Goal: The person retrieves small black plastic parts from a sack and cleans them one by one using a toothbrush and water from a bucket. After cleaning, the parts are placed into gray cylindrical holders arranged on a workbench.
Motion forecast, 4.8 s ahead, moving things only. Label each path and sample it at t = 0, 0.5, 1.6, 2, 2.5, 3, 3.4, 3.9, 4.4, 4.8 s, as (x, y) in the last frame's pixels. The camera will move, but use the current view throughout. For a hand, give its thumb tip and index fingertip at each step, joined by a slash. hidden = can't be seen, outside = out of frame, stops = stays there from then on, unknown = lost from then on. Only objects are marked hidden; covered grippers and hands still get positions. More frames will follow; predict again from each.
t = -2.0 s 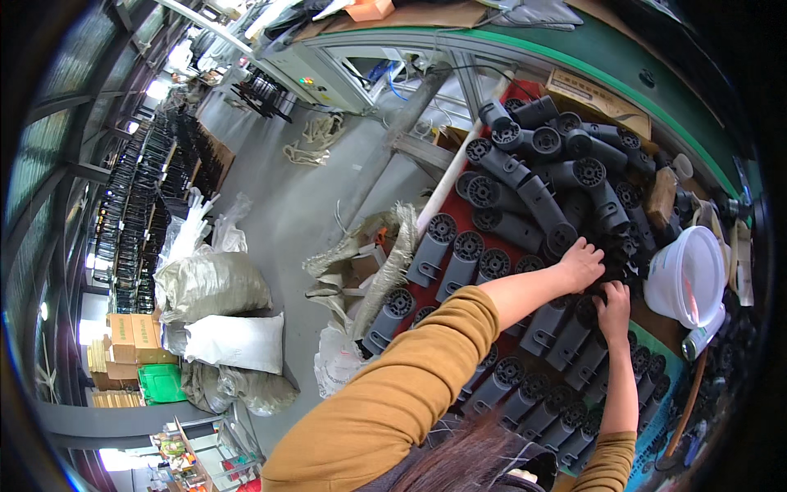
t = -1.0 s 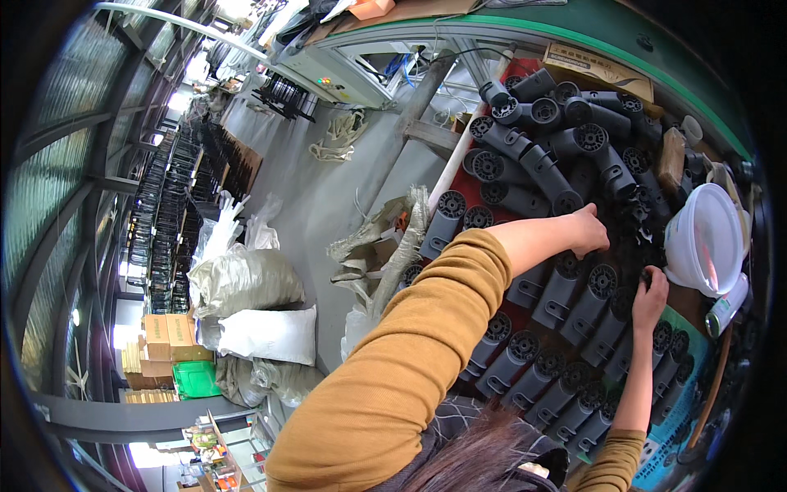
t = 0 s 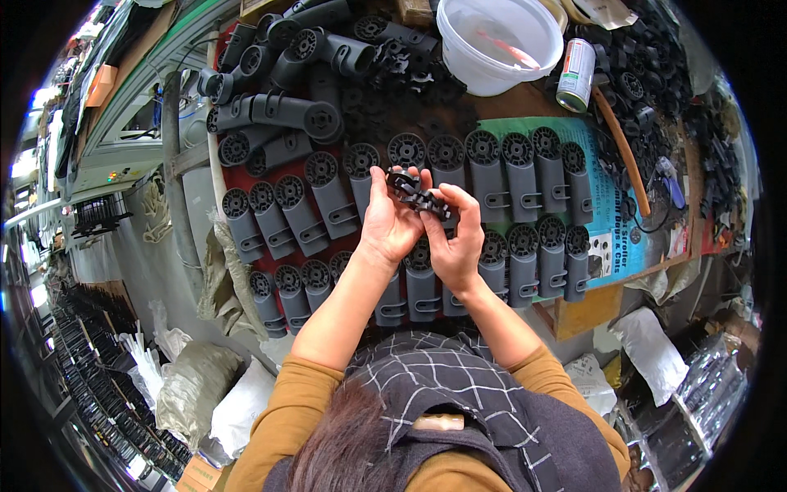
stack of small black plastic gears: (421, 197) (419, 207) (421, 220) (457, 219) (447, 217) (439, 268) (482, 270) (480, 258) (477, 246) (485, 239)
left hand: (370, 167)/(397, 172) (394, 170)/(434, 174) (402, 187)/(434, 199) (371, 138)/(357, 127) (423, 189)/(433, 181) (413, 212)/(457, 227) (458, 226)/(495, 231) (499, 229)/(521, 231) (455, 201)/(490, 205) (455, 194)/(486, 203)
right hand: (424, 213)/(442, 186) (418, 228)/(425, 178) (423, 241)/(424, 199) (446, 231)/(461, 197) (434, 242)/(450, 199) (435, 285)/(436, 247) (484, 282)/(496, 233) (522, 277)/(527, 236) (487, 265)/(496, 215) (496, 258)/(480, 214)

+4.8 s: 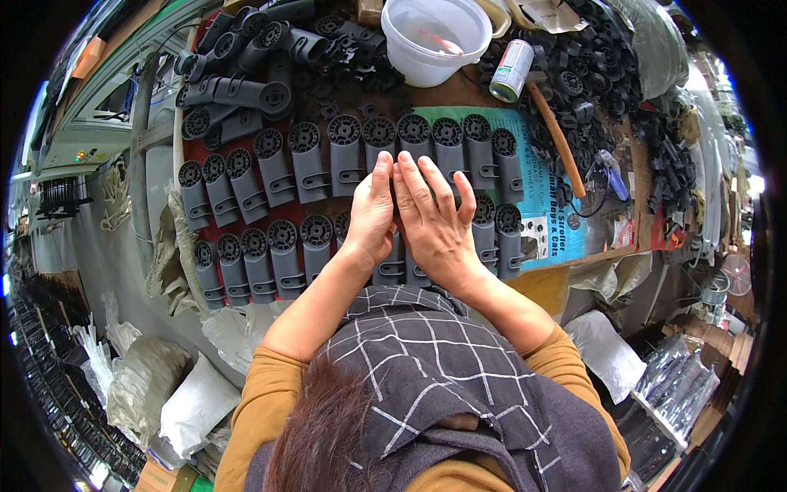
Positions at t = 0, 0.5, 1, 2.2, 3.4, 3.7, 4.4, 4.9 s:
stack of small black plastic gears: (404, 196) (413, 186) (389, 177) (398, 123) (356, 126) (353, 106) (377, 111) (378, 115)
pink toothbrush: (440, 42) (440, 42) (440, 44) (444, 132) (455, 58) (456, 44) (428, 134) (434, 129)
left hand: (377, 155)/(408, 167) (408, 193)/(403, 167) (394, 197)/(383, 169) (409, 140)/(388, 108) (362, 145)/(341, 115) (350, 119)/(349, 103) (337, 108)/(381, 116) (331, 113)/(372, 113)
right hand: (416, 215)/(397, 170) (425, 207)/(424, 171) (431, 41)/(444, 44) (487, 179)/(474, 144) (462, 33)/(466, 34) (493, 70)/(482, 64) (451, 184)/(455, 149) (457, 172)/(462, 143)

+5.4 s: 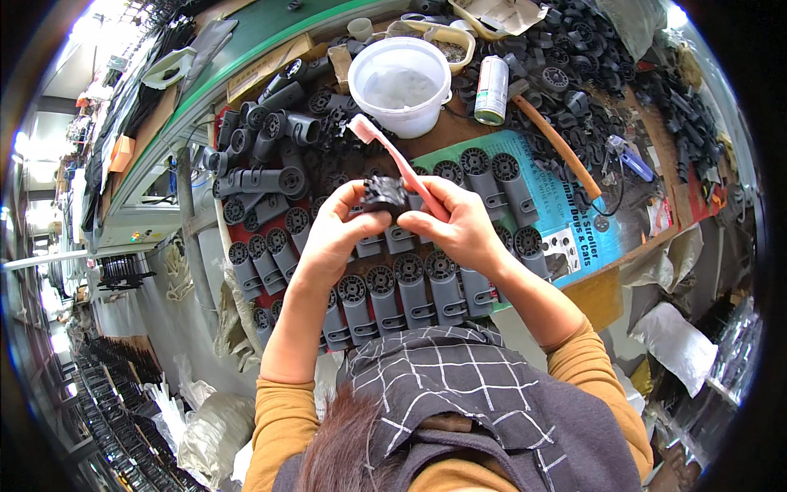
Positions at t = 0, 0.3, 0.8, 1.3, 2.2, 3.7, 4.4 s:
stack of small black plastic gears: (386, 197) (357, 194) (362, 194) (380, 218) (343, 198) (385, 213) (413, 220)
pink toothbrush: (398, 164) (403, 201) (413, 194) (389, 186) (382, 207) (413, 97) (413, 97)
left hand: (379, 217)/(379, 191) (340, 201)/(365, 191) (342, 204)/(360, 196) (381, 237)/(373, 204) (319, 208)/(350, 201) (378, 225)/(385, 218) (407, 232)/(408, 218)
right hand: (408, 217)/(409, 188) (431, 231)/(424, 202) (436, 232)/(430, 207) (400, 232)/(406, 205) (420, 238)/(403, 210) (510, 190)/(522, 167) (513, 176)/(517, 174)

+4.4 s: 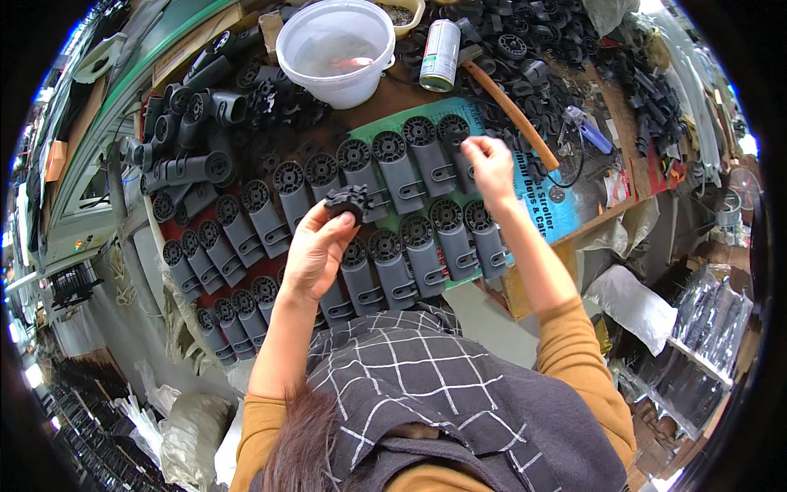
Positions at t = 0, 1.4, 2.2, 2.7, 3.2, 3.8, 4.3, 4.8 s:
stack of small black plastic gears: (352, 203) (336, 199) (332, 192) (339, 192) (336, 193) (320, 193) (321, 192) (284, 218)
small black plastic gear: (456, 144) (453, 128) stops
small black plastic gear: hidden (391, 161) (423, 132) stops
small black plastic gear: hidden hidden hidden hidden hidden hidden (326, 177) (376, 151)
left hand: (346, 217)/(346, 200) (336, 211)/(330, 199) (330, 202)/(326, 195) (337, 203)/(337, 184) (332, 202)/(330, 191) (316, 201)/(314, 191) (316, 202)/(313, 195) (286, 220)/(281, 216)
right hand: (463, 146)/(466, 144) (405, 162)/(404, 157) (431, 141)/(426, 124) (362, 188)/(358, 184) (399, 148)/(401, 142) (403, 155)/(397, 139) (352, 181)/(352, 179) (371, 154)/(378, 147)

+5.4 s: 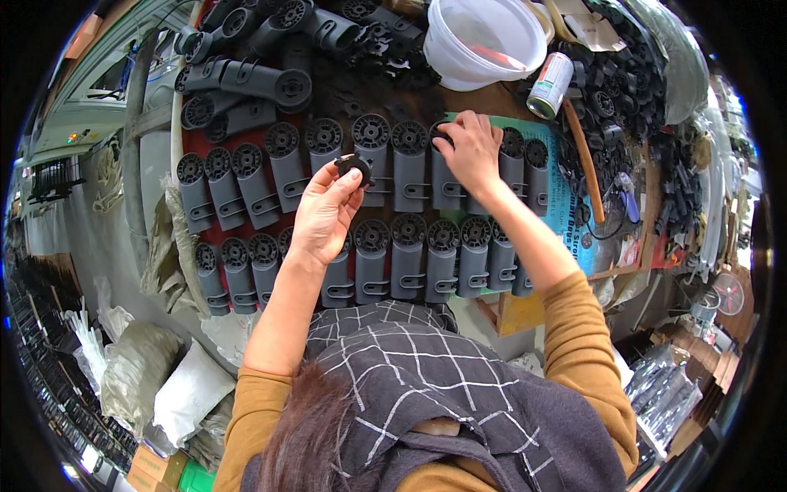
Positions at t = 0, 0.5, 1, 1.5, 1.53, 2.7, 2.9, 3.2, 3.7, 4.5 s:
stack of small black plastic gears: (353, 169) (339, 172) (331, 172) hidden hidden hidden hidden hidden hidden hidden
small black plastic gear: hidden hidden hidden (351, 158) (359, 153) (375, 138) (371, 143) (371, 143) (371, 143) hidden
left hand: (353, 174)/(349, 164) (342, 173)/(344, 159) (332, 174)/(334, 161) (346, 166)/(347, 152) (345, 165)/(345, 152) (326, 164)/(324, 157) (322, 133)/(308, 124) (314, 112)/(308, 107) (339, 63)/(335, 54) (354, 82)/(378, 79)
right hand: (435, 144)/(440, 134) (414, 149)/(418, 142) (416, 147)/(416, 129) (367, 157)/(370, 156) (370, 152)/(374, 152) (377, 148)/(381, 131) (361, 121)/(371, 109) (365, 119)/(369, 108) (382, 68)/(367, 40) (385, 102)/(395, 85)

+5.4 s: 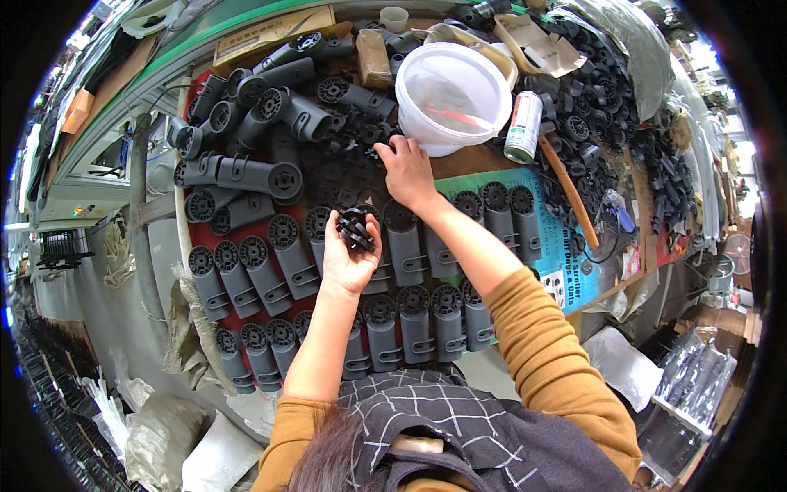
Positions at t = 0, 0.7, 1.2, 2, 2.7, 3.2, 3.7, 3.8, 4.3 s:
handful of small black plastic gears: (355, 228) (375, 212) (422, 240) (440, 258) (457, 277) (456, 278) (456, 279) hidden hidden
left hand: (333, 210)/(358, 212) (345, 189)/(368, 193) (394, 193)/(436, 208) (415, 230)/(461, 251) (429, 229)/(465, 242) (438, 227)/(470, 240) (449, 235)/(476, 242) (448, 235)/(480, 240) (434, 227)/(469, 233)
right hand: (388, 160)/(384, 147) (379, 232)/(393, 194) (421, 267)/(438, 217) (441, 303)/(432, 277) (455, 298)/(471, 257) (457, 298)/(469, 245) (466, 295)/(473, 249) (465, 293)/(479, 248) (464, 293)/(470, 250)

